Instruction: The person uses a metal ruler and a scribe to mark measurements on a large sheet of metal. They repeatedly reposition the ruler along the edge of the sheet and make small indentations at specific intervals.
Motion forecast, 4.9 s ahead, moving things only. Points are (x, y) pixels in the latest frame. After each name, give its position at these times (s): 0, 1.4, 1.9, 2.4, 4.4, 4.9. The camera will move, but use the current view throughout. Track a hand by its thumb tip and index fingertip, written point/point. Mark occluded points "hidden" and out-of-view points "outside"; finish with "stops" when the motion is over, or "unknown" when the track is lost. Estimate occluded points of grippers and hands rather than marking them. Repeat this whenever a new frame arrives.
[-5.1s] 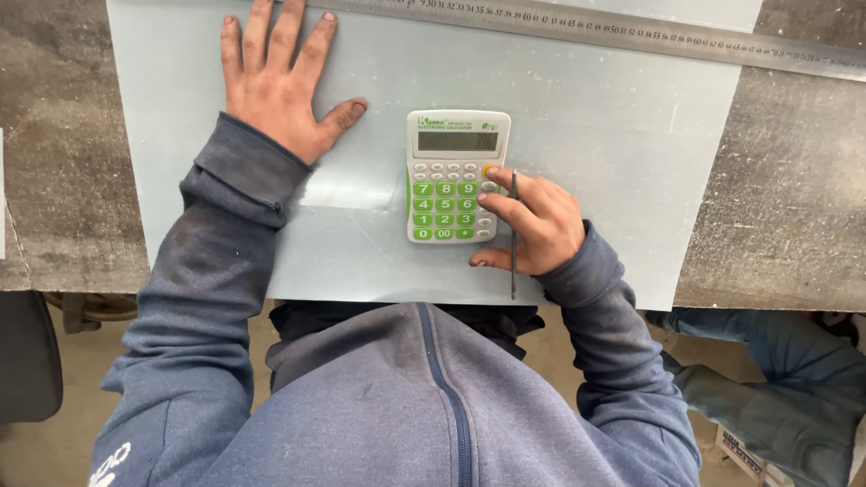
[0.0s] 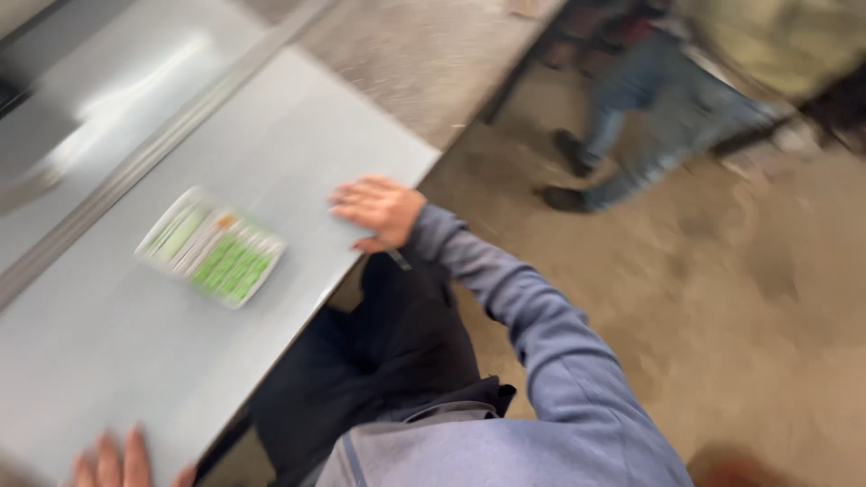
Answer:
white and green calculator: (211, 248) hidden hidden (123, 158) stops
long steel ruler: (149, 156) (149, 156) (149, 156) (308, 92) (361, 208) (425, 216)
thin metal scribe: (382, 241) (414, 253) (430, 261) (418, 250) (471, 131) hidden
right hand: (353, 247)/(336, 206) (389, 247)/(378, 218) (409, 260)/(397, 235) (396, 246)/(388, 221) (437, 106)/(455, 78) unknown

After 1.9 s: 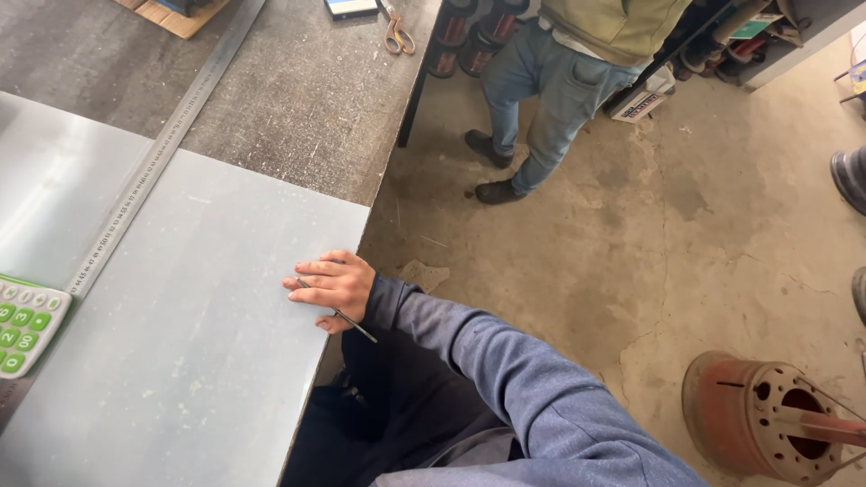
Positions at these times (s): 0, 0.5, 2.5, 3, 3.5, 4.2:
long steel ruler: (160, 156) (156, 156) (255, 279) (303, 252) (320, 305) (230, 361)
thin metal scribe: (337, 311) (322, 303) (345, 170) hidden hidden (279, 315)
right hand: (313, 317)/(293, 294) (295, 306)/(280, 281) (299, 151)/(313, 114) unknown

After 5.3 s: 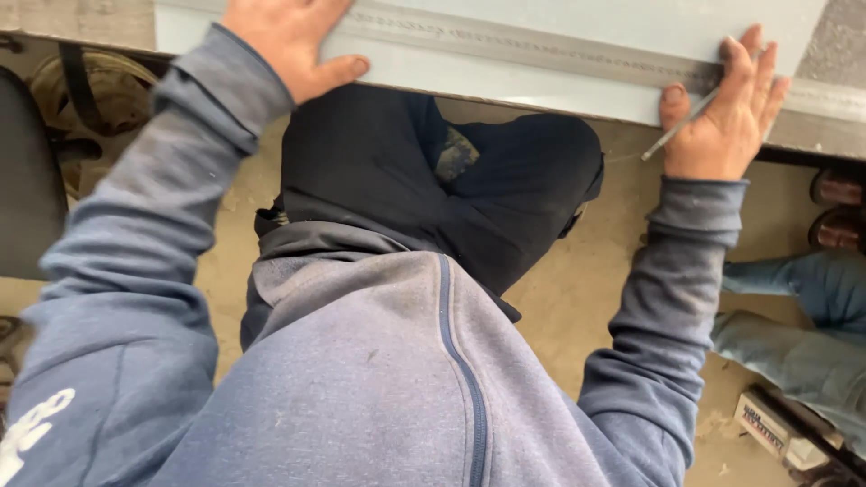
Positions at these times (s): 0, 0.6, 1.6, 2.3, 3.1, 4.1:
long steel ruler: (568, 55) (612, 105) (491, 161) (478, 159) (500, 159) (481, 142)
thin metal scribe: (690, 116) (733, 155) (544, 200) (555, 203) (572, 205) (562, 234)
right hand: (670, 82)/(728, 42) (725, 119)/(759, 87) (514, 167)/(534, 142) (523, 178)/(549, 159) (544, 174)/(570, 154) (515, 219)/(524, 175)

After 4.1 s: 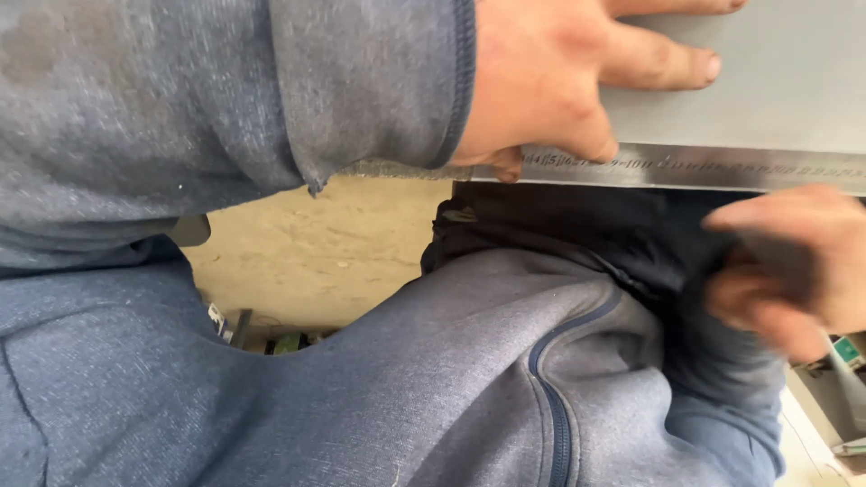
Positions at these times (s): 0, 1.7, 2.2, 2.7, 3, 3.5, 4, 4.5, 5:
long steel ruler: (717, 168) (762, 166) stops
thin metal scribe: (812, 325) (586, 284) (584, 282) (589, 288) (627, 291) (626, 272) (618, 261) (608, 263) (611, 276)
left hand: (517, 170)/(562, 148) (495, 64)/(508, 60) (504, 83)/(512, 79) (631, 72)/(636, 65) (620, 105)/(619, 98) (528, 156)/(592, 137) (554, 143)/(586, 133) (555, 146)/(586, 143) (561, 139)/(602, 142)
right hand: (733, 280)/(746, 209) (545, 192)/(573, 225) (541, 188)/(571, 221) (547, 184)/(584, 228) (560, 198)/(601, 230) (586, 177)/(616, 218) (588, 170)/(611, 213) (578, 172)/(604, 213) (570, 173)/(603, 212)

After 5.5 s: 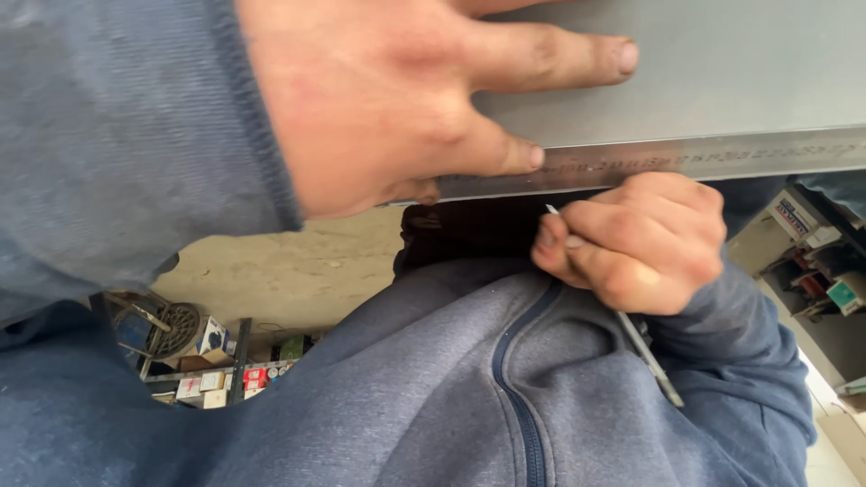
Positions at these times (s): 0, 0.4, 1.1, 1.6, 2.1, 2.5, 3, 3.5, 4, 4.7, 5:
thin metal scribe: (616, 308) (597, 282) (593, 282) (594, 288) (603, 290) (620, 317) (741, 303) (731, 258) (728, 306) (639, 298) (638, 304)
left hand: (441, 196)/(519, 166) (448, 155)/(540, 138) (434, 189)/(536, 129) (435, 199)/(530, 135) (445, 198)/(534, 134) (457, 198)/(525, 156) (446, 205)/(527, 153) (505, 198)/(504, 158) (524, 181)/(534, 142) (522, 165)/(598, 147) (522, 174)/(596, 147)
right hand: (536, 207)/(581, 243) (551, 189)/(583, 237) (557, 187)/(583, 239) (557, 190)/(583, 242) (554, 190)/(589, 240) (552, 194)/(593, 234) (628, 265)/(665, 269) (596, 217)/(649, 217) (583, 247)/(591, 228) (564, 203)/(609, 237) (557, 205)/(610, 242)

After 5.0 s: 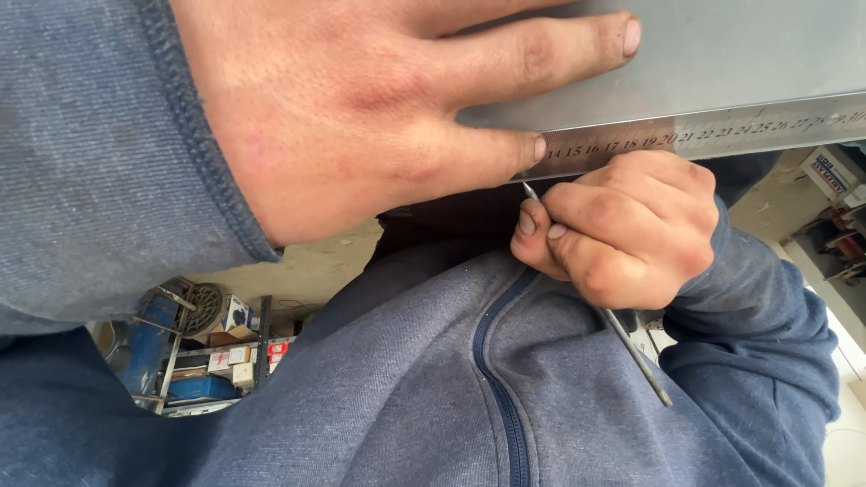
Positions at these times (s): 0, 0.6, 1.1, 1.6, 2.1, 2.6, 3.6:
thin metal scribe: (595, 295) (593, 288) (593, 290) (616, 318) (648, 332) (709, 317) (584, 291)
left hand: (460, 163)/(538, 129) (445, 157)/(526, 133) (454, 155)/(519, 142) (450, 171)/(515, 139) (437, 185)/(474, 152) (437, 193)/(485, 157) (485, 176)/(546, 138)
right hand: (513, 192)/(566, 230) (528, 181)/(574, 233) (527, 185)/(573, 235) (519, 190)/(573, 228) (522, 220)/(578, 250) (557, 212)/(621, 240) (514, 200)/(563, 239)

